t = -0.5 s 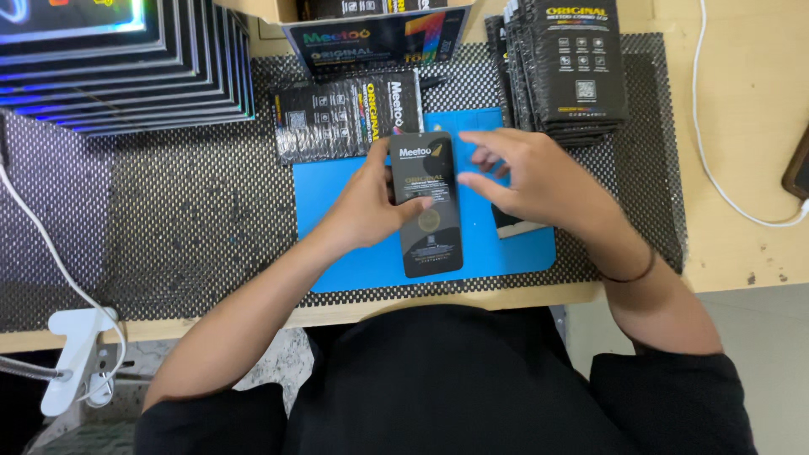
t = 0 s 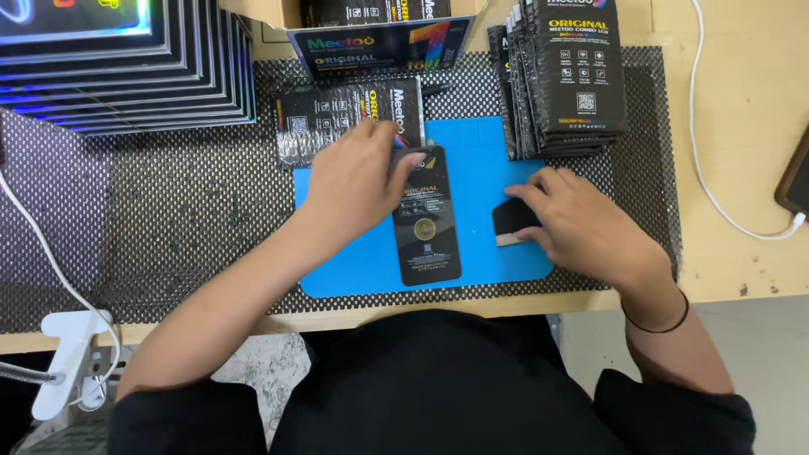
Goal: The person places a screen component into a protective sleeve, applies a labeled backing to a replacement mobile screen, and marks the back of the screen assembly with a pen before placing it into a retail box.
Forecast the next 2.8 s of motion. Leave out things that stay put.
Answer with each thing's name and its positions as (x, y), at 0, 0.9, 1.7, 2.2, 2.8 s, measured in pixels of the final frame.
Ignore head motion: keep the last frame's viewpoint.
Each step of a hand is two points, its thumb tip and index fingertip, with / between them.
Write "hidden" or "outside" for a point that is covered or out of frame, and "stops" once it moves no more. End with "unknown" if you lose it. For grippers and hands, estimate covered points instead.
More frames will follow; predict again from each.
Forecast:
black squeegee with beige felt edge: (518, 221) (434, 279) (435, 286) (434, 285) (413, 208)
left hand: (414, 163)/(391, 138) (428, 150)/(423, 141) (436, 154)/(434, 149) (446, 149)/(438, 146) (394, 119)/(386, 131)
right hand: (518, 238)/(517, 194) (434, 294)/(420, 282) (437, 307)/(420, 294) (437, 303)/(419, 288) (430, 217)/(400, 208)

